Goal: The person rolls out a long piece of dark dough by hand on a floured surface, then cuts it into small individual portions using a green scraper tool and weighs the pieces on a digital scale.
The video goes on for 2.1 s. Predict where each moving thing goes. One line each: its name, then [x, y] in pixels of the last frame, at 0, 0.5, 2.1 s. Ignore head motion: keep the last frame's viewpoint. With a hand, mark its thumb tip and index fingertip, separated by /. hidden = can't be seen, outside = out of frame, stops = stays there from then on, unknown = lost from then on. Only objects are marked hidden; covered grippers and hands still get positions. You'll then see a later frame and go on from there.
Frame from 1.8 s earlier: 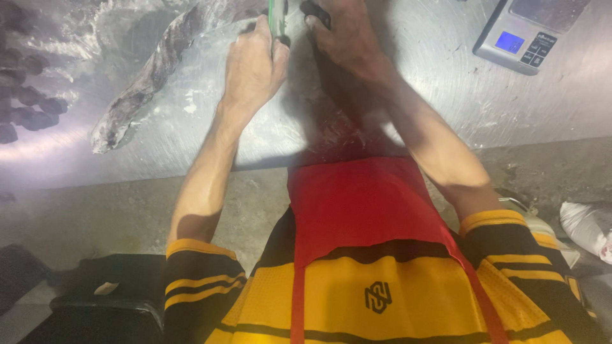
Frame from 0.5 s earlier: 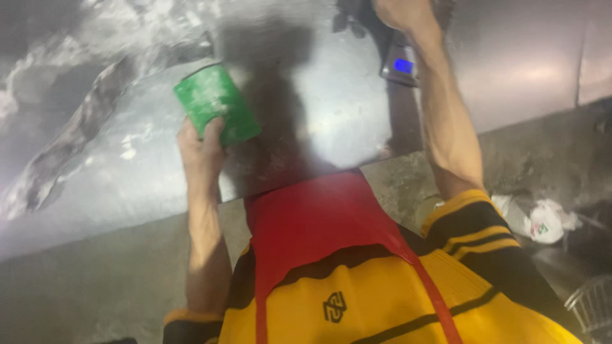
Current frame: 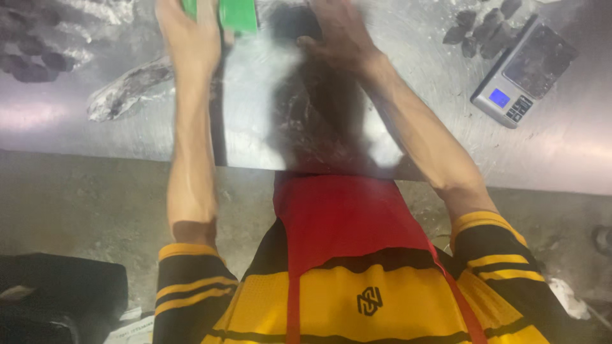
long dark dough rope: [161, 71] [211, 69] [227, 71]
right hand: [302, 42]/outside [329, 49]/[324, 21] [333, 64]/[340, 39]

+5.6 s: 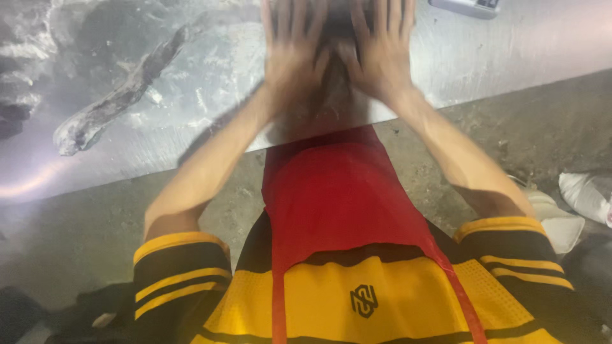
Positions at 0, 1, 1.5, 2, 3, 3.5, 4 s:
green plastic scraper: hidden hidden hidden hidden [326, 36] [302, 43] [363, 63]
long dark dough rope: [196, 27] [200, 42] [256, 48] [250, 38] [184, 30] stops
left hand: [332, 50]/[324, 2] [277, 57]/[249, 12] unknown
right hand: [340, 45]/outside [313, 77]/[329, 22] [496, 82]/[494, 54] [412, 112]/[442, 79] [399, 68]/[426, 27] unknown

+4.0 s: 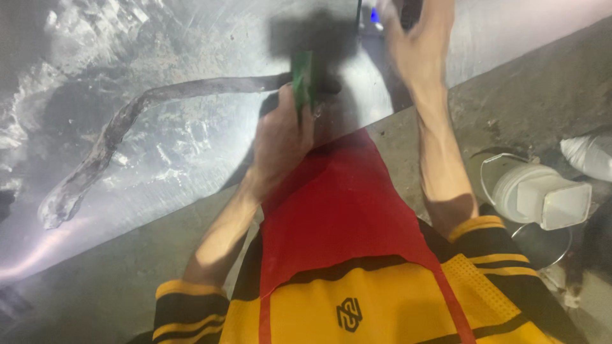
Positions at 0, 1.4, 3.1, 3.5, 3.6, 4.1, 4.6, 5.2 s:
green plastic scraper: [303, 81] [311, 75] [275, 94] [271, 95] [270, 95] [290, 87] [292, 79] [297, 70]
small dark dough pieces: hidden hidden hidden hidden hidden hidden [359, 60] [324, 86]
left hand: [301, 107]/[300, 106] [313, 108]/[303, 95] [279, 111]/[276, 99] [274, 113]/[269, 104] [273, 112]/[269, 104] [290, 107]/[288, 99] [295, 105]/[292, 99] [306, 102]/[297, 94]
right hand: [391, 15]/outside [331, 93]/[326, 71] unknown

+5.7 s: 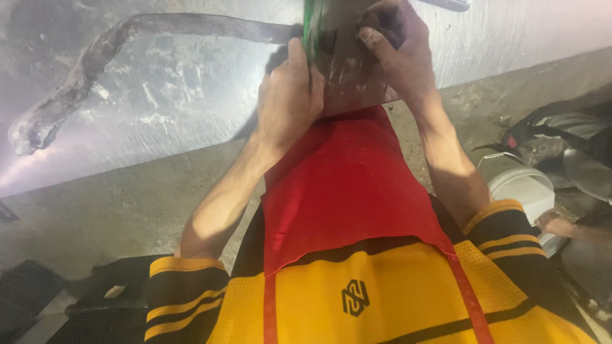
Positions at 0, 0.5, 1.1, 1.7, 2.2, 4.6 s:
green plastic scraper: [311, 29] [291, 29] [300, 30] [290, 30] [273, 32] [276, 69]
left hand: [311, 67]/[304, 56] [299, 63]/[292, 52] [301, 60]/[294, 56] [291, 60]/[285, 55] [276, 67]/[272, 58] [270, 94]/[259, 84]
right hand: [364, 36]/[369, 17] [378, 21]/[373, 6] [381, 18]/[376, 10] [384, 15]/[381, 14] [385, 14]/[376, 4] unknown

